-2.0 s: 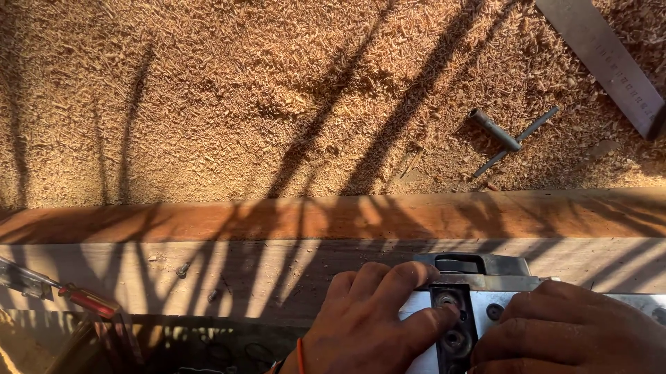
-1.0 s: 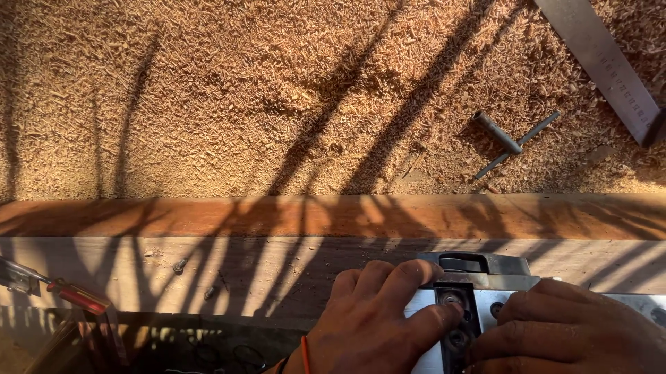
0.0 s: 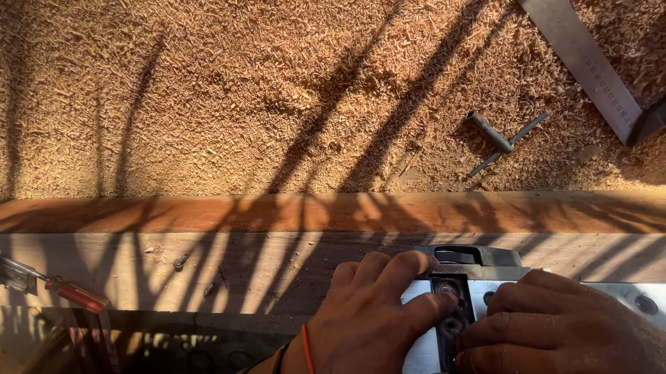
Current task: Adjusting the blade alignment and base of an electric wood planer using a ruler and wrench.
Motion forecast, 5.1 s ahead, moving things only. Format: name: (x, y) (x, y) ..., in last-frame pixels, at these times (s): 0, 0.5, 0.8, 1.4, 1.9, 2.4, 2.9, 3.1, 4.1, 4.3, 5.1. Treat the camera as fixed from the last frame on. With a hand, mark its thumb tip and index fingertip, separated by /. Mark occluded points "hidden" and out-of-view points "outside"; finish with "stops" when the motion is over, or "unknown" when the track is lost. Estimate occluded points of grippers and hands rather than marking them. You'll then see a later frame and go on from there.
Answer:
electric wood planer: (480, 312) (481, 311) (481, 309) (482, 311) (479, 314) (476, 320) (472, 321) (472, 324) (474, 298) (470, 300) outside
small metal bolt: (180, 262) (180, 262) (180, 262) (180, 262) (180, 262) (180, 262) (180, 262) (180, 262) (169, 251) (188, 236) (474, 266)
left hand: (436, 350)/(450, 302) (438, 356)/(449, 294) (436, 329)/(446, 290) (434, 327)/(445, 291) (437, 324)/(448, 288) (434, 322)/(447, 286) (434, 322)/(447, 286) (434, 321)/(446, 290) (183, 252)/(161, 241) (193, 238)/(179, 228) (459, 327)/(452, 287)
right hand: outside/(466, 358) (485, 362)/(473, 331) (474, 359)/(481, 331) (468, 356)/(485, 327) (471, 356)/(472, 321) (464, 353)/(471, 319) (467, 356)/(478, 322) (464, 353)/(469, 323) (469, 308)/(474, 291) (468, 315)/(478, 290) (507, 266)/(475, 237)

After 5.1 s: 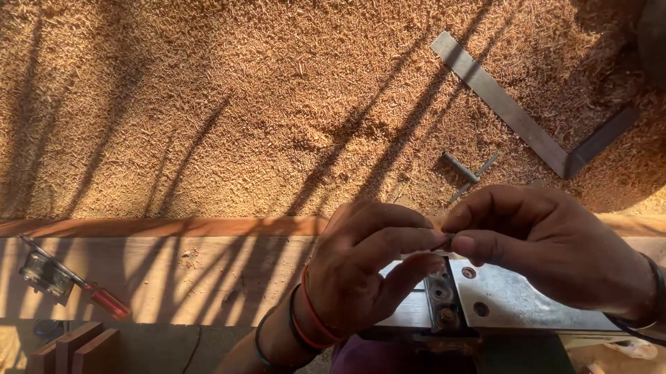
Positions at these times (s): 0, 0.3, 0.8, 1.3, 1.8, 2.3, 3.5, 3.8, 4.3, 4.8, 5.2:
electric wood planer: (479, 303) (470, 299) stops
small metal bolt: (446, 243) (436, 265) hidden hidden hidden hidden hidden hidden hidden hidden hidden
left hand: (438, 268)/(429, 232) (396, 337)/(383, 237) (394, 332)/(387, 251) (413, 351)/(415, 271) (412, 341)/(430, 280) (414, 320)/(434, 281) (416, 322)/(433, 283) (419, 329)/(433, 281) (412, 337)/(434, 284) (412, 340)/(432, 283) (410, 344)/(431, 284)
right hand: (466, 236)/(445, 226) (457, 273)/(443, 259) (454, 290)/(436, 272) (437, 275)/(439, 262) (437, 275)/(434, 256) (441, 277)/(452, 265) (435, 275)/(440, 258) (434, 273)/(438, 257) (433, 271)/(438, 256) (430, 273)/(440, 255) (429, 270)/(428, 252)

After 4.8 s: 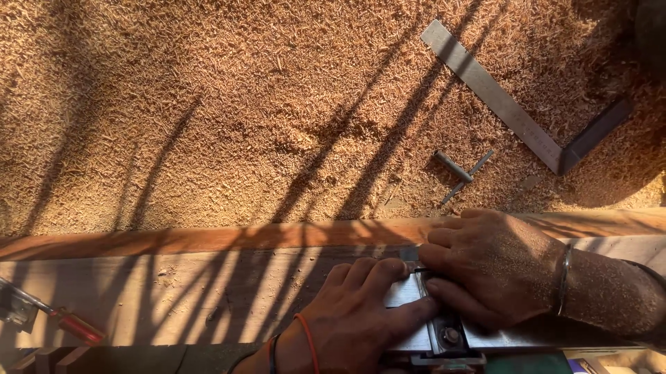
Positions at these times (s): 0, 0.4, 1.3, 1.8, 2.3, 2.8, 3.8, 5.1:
electric wood planer: (475, 322) (473, 323) (472, 323) (472, 324) (472, 325) (475, 319) (496, 356) (477, 324)
small metal bolt: (213, 314) (213, 314) (213, 314) (213, 314) (213, 314) (213, 314) (435, 303) hidden
left hand: (415, 369)/(433, 307) (412, 373)/(433, 308) (419, 363)/(433, 305) (421, 373)/(437, 305) (419, 372)/(432, 306) (251, 302)/(225, 269) (436, 324)/(424, 320) (380, 307)/(364, 263)
right hand: (431, 293)/(441, 273) (429, 292)/(428, 271) (433, 291)/(433, 270) (432, 292)/(432, 270) (431, 292)/(432, 270) (435, 284)/(443, 273) (452, 306)/(439, 280) (447, 316)/(458, 300)

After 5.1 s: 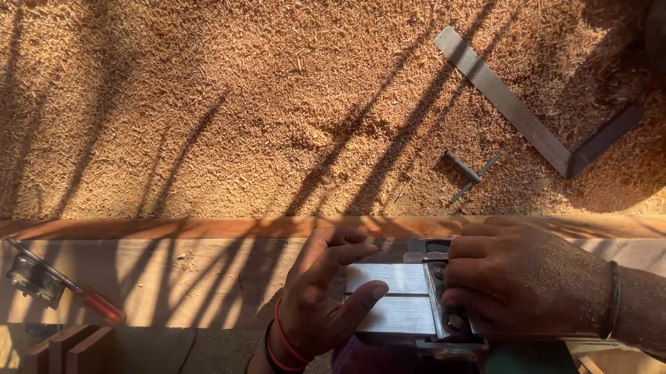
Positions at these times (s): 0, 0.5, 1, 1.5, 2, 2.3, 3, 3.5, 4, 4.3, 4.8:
electric wood planer: (479, 306) (480, 307) (480, 307) (481, 306) (481, 305) (481, 306) (479, 305) (480, 306) (493, 304) (494, 305) (508, 309)
left hand: (385, 291)/(371, 249) (387, 290)/(373, 248) (387, 290)/(373, 249) (385, 290)/(371, 249) (386, 290)/(373, 251) (385, 290)/(372, 251) (384, 290)/(371, 250) (385, 289)/(373, 249) (457, 298)/(431, 280) (460, 302)/(449, 288) (454, 299)/(447, 291)
right hand: (450, 307)/(461, 292) (449, 305)/(459, 288) (448, 299)/(454, 285) (447, 299)/(459, 283) (447, 297)/(459, 283) (450, 299)/(463, 284) (445, 295)/(463, 289) (442, 294)/(465, 286) (509, 269)/(536, 252) (559, 290)/(583, 270) (574, 277)/(599, 256)

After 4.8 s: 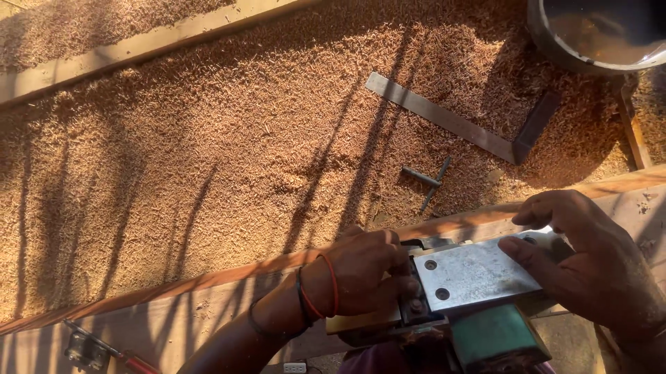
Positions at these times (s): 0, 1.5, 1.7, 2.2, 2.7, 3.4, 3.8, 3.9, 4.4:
left hand: (409, 290)/(406, 285) (404, 295)/(411, 284) (406, 292)/(412, 286) (407, 292)/(410, 282) (409, 288)/(412, 281) (408, 286)/(409, 279) (408, 284)/(404, 276) (409, 286)/(407, 280) (405, 258)/(400, 251)

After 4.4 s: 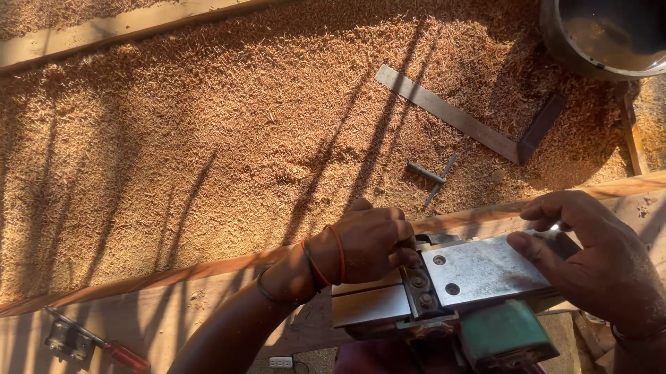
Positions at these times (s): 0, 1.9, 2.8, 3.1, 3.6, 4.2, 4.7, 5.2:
left hand: (415, 259)/(409, 252) (406, 263)/(405, 257) (408, 261)/(411, 252) (408, 264)/(407, 253) (410, 258)/(408, 257) (411, 262)/(411, 255) (428, 299)/(425, 284) (422, 297)/(426, 286)

